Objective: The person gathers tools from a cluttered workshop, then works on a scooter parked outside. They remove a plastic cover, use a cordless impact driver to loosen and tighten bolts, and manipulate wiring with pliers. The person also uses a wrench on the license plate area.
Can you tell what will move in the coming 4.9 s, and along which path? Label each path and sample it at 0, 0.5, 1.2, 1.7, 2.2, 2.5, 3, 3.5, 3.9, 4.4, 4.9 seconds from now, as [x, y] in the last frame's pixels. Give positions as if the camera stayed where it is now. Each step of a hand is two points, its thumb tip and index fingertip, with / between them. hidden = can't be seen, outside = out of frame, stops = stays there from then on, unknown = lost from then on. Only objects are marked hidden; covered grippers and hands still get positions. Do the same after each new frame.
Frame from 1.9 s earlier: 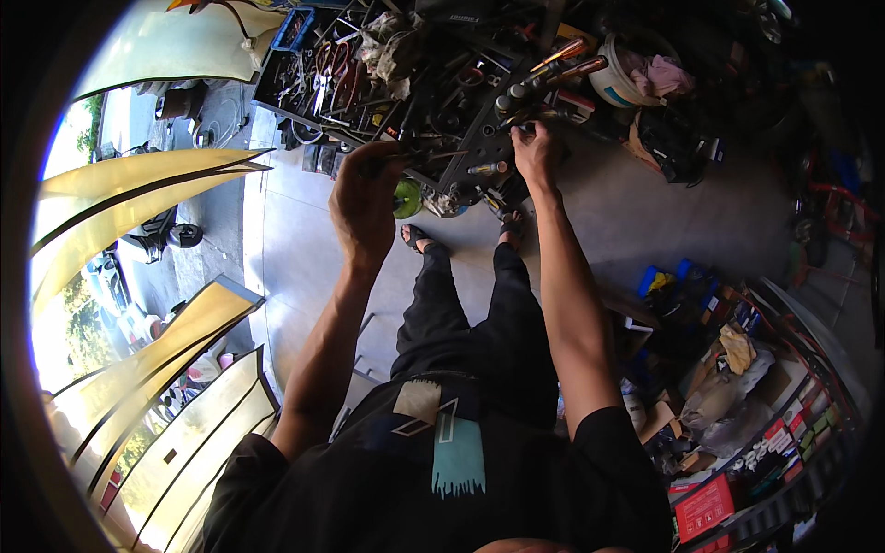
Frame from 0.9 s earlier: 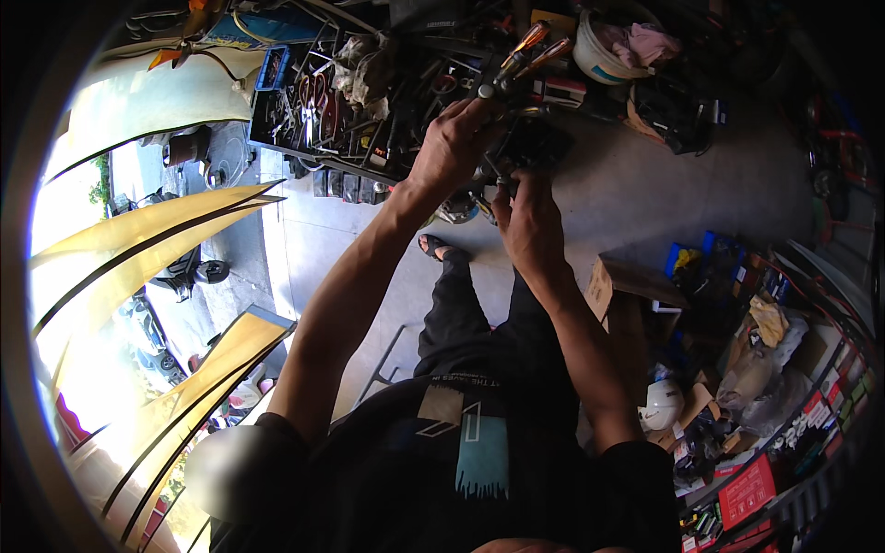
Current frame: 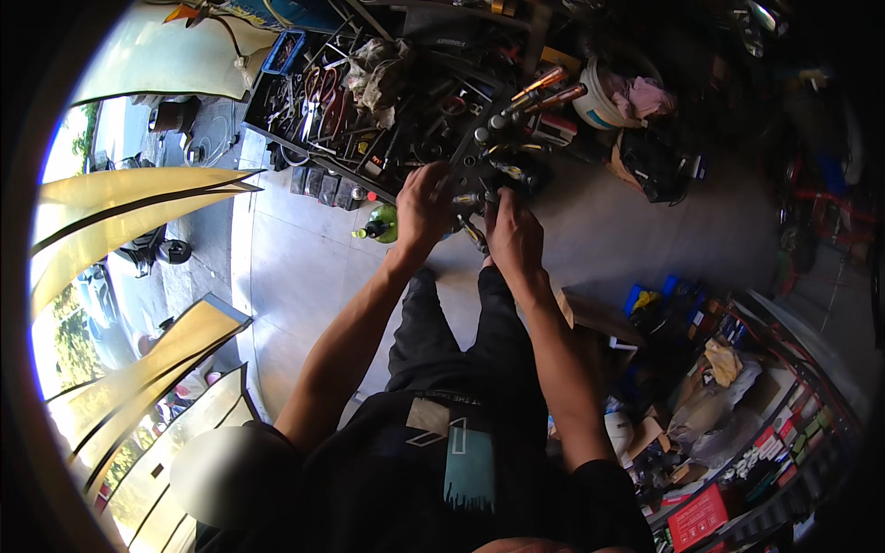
long flat screwdriver with black and yellow handle: hidden hidden [564, 132] [490, 178] [493, 225] [414, 271] [305, 250] [263, 197] [193, 227] [181, 224] [171, 222]
short screwdriver with dark handle: [491, 202] [510, 118] hidden hidden hidden hidden hidden hidden hidden hidden hidden
left hand: [449, 188]/[448, 169] [383, 364]/[386, 368] [389, 358]/[395, 360] [397, 358]/[401, 357] [395, 367]/[400, 367] [368, 356]/[373, 355] [198, 349]/[200, 338] [72, 378]/[69, 363] [75, 369]/[70, 348] [82, 354]/[78, 334] [74, 327]/[71, 314]
right hand: [486, 205]/[500, 194] [511, 115]/[530, 109] [584, 127]/[586, 128] [481, 189]/[486, 187] [495, 243]/[519, 239] [423, 297]/[446, 295] [312, 264]/[324, 253] [263, 206]/[273, 193] [196, 231]/[202, 224] [215, 226]/[222, 217] [171, 226]/[176, 221]

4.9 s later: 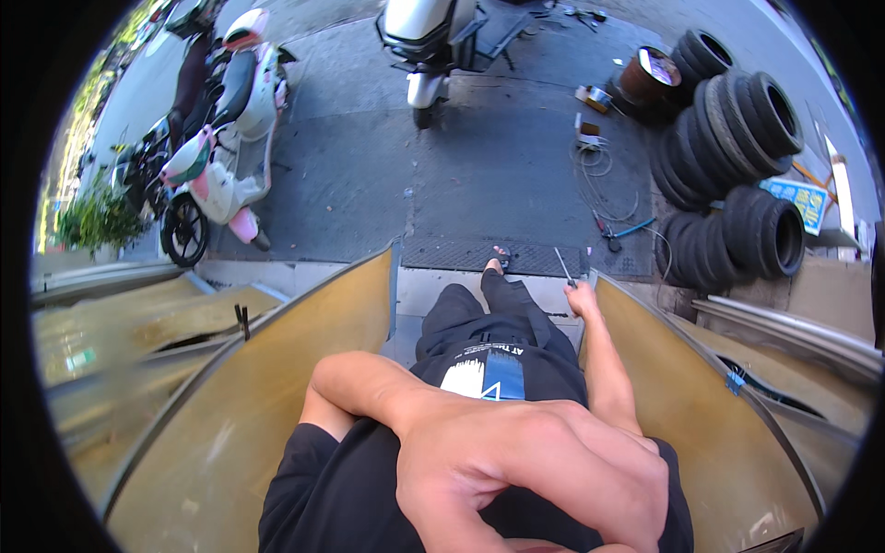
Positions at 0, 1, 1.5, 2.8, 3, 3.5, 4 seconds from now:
long flat screwdriver with black and yellow handle: [566, 271] [451, 269] hidden [528, 461] [559, 468] [558, 477] [502, 425]
metal rod tool with collar and cylindrical head: hidden hidden hidden [587, 471] [579, 477] [570, 481] [520, 420]
long steel pry bar: hidden hidden hidden hidden [577, 479] [569, 483] [515, 424]
left hand: outside [436, 275]/[430, 264] [500, 404]/[492, 403] [522, 474]/[516, 474] [553, 479]/[547, 476] [562, 489]/[549, 481] [507, 432]/[495, 434]
right hand: [565, 288]/[570, 294] [515, 446]/[512, 447] [570, 469]/[564, 470] [579, 473]/[578, 474] [567, 481]/[566, 482] [549, 493]/[539, 494] [551, 439]/[544, 443]

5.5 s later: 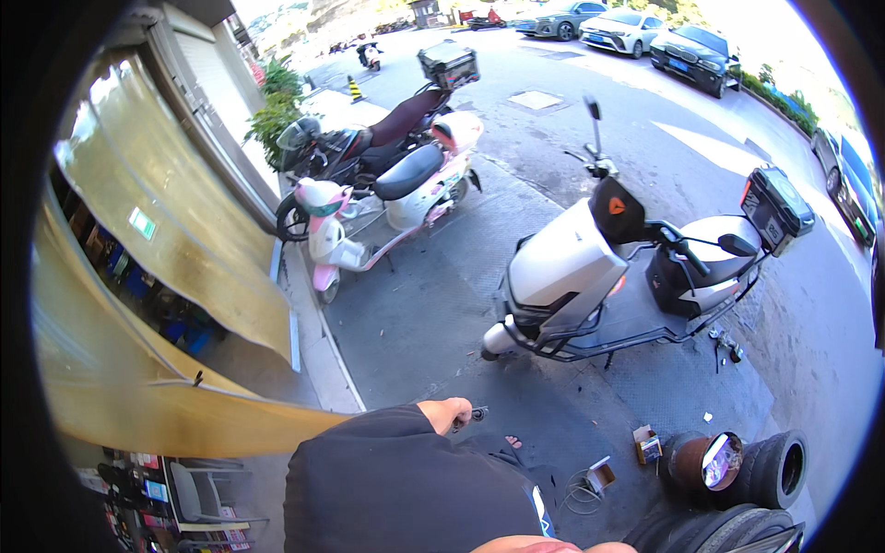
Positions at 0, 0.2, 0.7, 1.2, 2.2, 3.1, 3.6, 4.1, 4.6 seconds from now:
long flat screwdriver with black and yellow handle: hidden hidden [762, 360] [808, 322] [816, 371] [822, 366] [711, 413] [684, 411] [720, 330]
metal rod tool with collar and cylindrical head: [472, 415] [542, 389] [738, 374] [787, 349] [756, 378] [709, 374] stops
long steel pry bar: [472, 419] [552, 391] [746, 367] [802, 331] [767, 361] [731, 344] [720, 350] [704, 377] [702, 383]
left hand: [460, 427]/[461, 429] [535, 402]/[528, 395] [737, 378]/[730, 373] [798, 341]/[789, 341] [825, 382]/[823, 386] [832, 374]/[829, 378] [710, 410]/[713, 415] [688, 411]/[685, 414] [719, 341]/[716, 341]
right hand: [552, 519]/[547, 520] [577, 524]/[576, 527] [744, 385]/[730, 389] [790, 341]/[787, 339] [753, 383]/[753, 383] [816, 357]/[818, 352] [721, 355]/[719, 352] [707, 381]/[703, 378] [714, 334]/[713, 340]

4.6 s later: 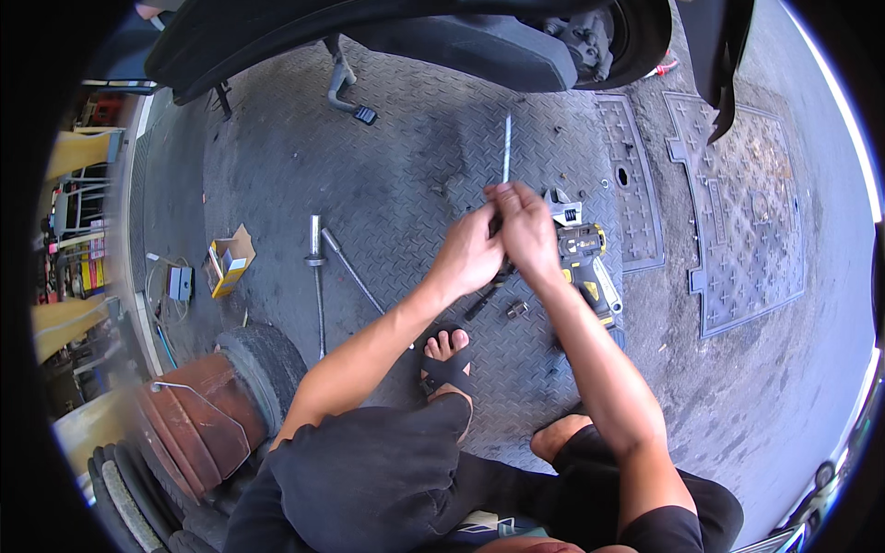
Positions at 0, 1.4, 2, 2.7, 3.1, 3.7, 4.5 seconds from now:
long flat screwdriver with black and yellow handle: [505, 177] [589, 149] [545, 134] [371, 228] stops
small dark plastic cover cap: [501, 58] [512, 63] [480, 100] [358, 188] [349, 197] stops
grey and yellow cordless impact driver: [585, 265] [585, 265] [585, 265] [585, 265] [587, 271] [571, 282] [534, 294]
long black socket extension: [487, 297] [487, 297] [487, 297] [487, 297] [516, 265] [429, 240] [420, 231]
left hand: [506, 226]/[501, 217] [510, 46]/[510, 77] [501, 87]/[496, 101] [374, 200]/[350, 186] [511, 281]/[505, 268] [483, 227]/[454, 240] [474, 257]/[470, 251]
right hand: [498, 184]/[492, 200] [586, 149]/[583, 172] [538, 143]/[548, 150] [587, 263]/[609, 249] [586, 296]/[589, 282] [542, 289]/[540, 280] [497, 315]/[508, 295]

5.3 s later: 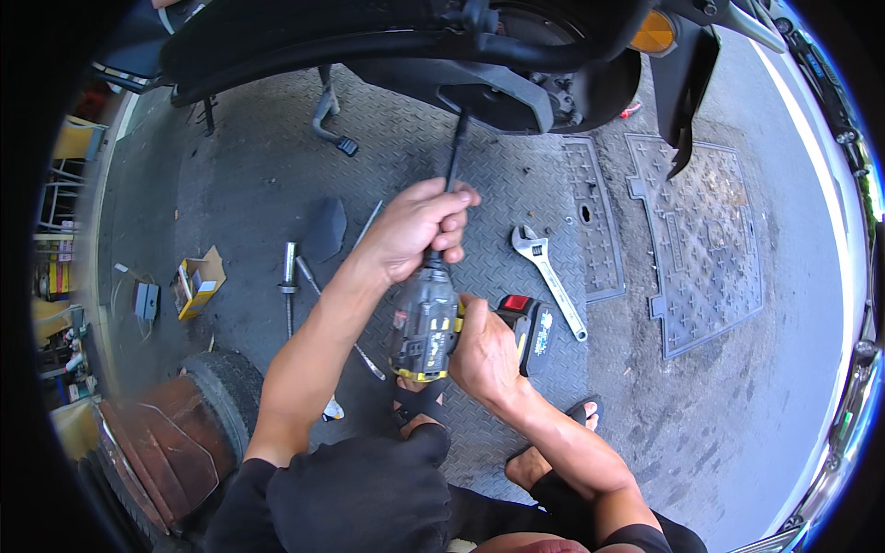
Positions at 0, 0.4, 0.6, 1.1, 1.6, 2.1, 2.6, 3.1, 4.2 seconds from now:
long grey plastic swingarm cover: [459, 91] [459, 91] [459, 91] [459, 91] [459, 91] [459, 91] [459, 91] [456, 96] [317, 201]
grey and yellow cordless impact driver: [442, 326] [450, 292] [436, 285] [422, 280] [425, 288] [471, 335] [539, 361] [529, 362] [529, 362]
long black socket extension: [452, 173] [475, 152] [470, 145] [470, 144] [471, 149] [465, 204] [511, 277] stops
small silver bolt: hidden hidden hidden hidden hidden [489, 113] [449, 179] hidden hidden
left hand: [464, 196]/[474, 203] [491, 169]/[499, 174] [479, 164]/[494, 164] [487, 158]/[492, 160] [495, 141]/[488, 149] [471, 90]/[482, 111] [450, 124]/[442, 134] [389, 61]/[404, 83] [267, 206]/[275, 214]
right hand: [449, 340]/[465, 297] [453, 305]/[475, 270] [440, 298]/[464, 264] [425, 298]/[452, 267] [439, 303]/[456, 277] [483, 334]/[492, 304] [547, 370]/[548, 342] [559, 126]/[547, 131] [413, 240]/[427, 228]

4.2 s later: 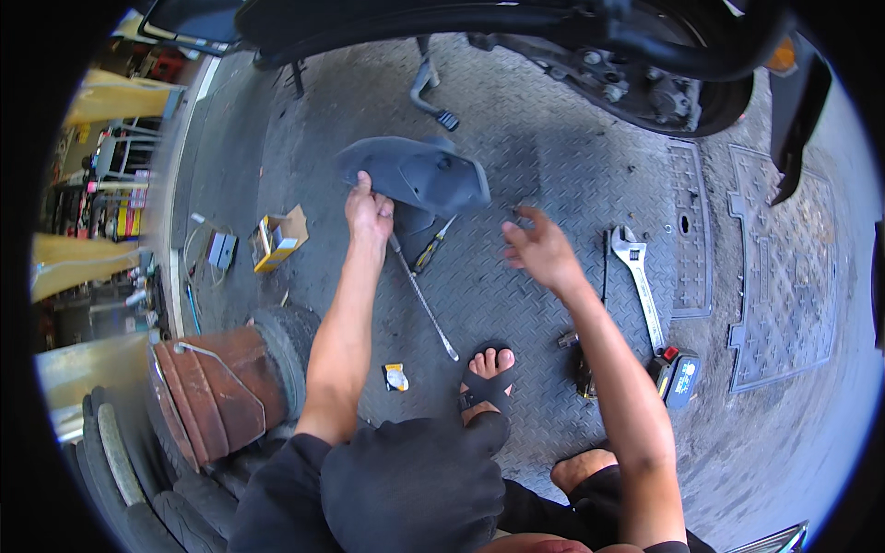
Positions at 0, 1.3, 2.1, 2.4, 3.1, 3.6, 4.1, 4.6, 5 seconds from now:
long grey plastic swingarm cover: [412, 173] [349, 194] stops
grey and yellow cordless impact driver: [602, 371] [565, 356] [513, 257] [513, 252] [509, 257] [552, 308] [572, 285] [545, 274] [547, 277]
long black socket extension: [606, 274] [569, 244] [561, 128] [560, 122] [555, 137] [597, 180] [618, 149] [621, 127] [616, 137]
left hand: [359, 172]/[367, 181] [489, 197]/[505, 211] [572, 137]/[579, 150] [578, 128]/[588, 142] [569, 78]/[587, 95] [558, 120]/[556, 131] [544, 177]/[538, 175] [646, 132]/[654, 143] [648, 128]/[651, 137]
right hand: [510, 226]/[525, 214] [574, 381]/[587, 328] [520, 292]/[545, 234] [515, 285]/[539, 231] [513, 291]/[537, 233] [556, 337]/[579, 276] [572, 316]/[600, 251] [521, 299]/[552, 244] [534, 305]/[561, 271]

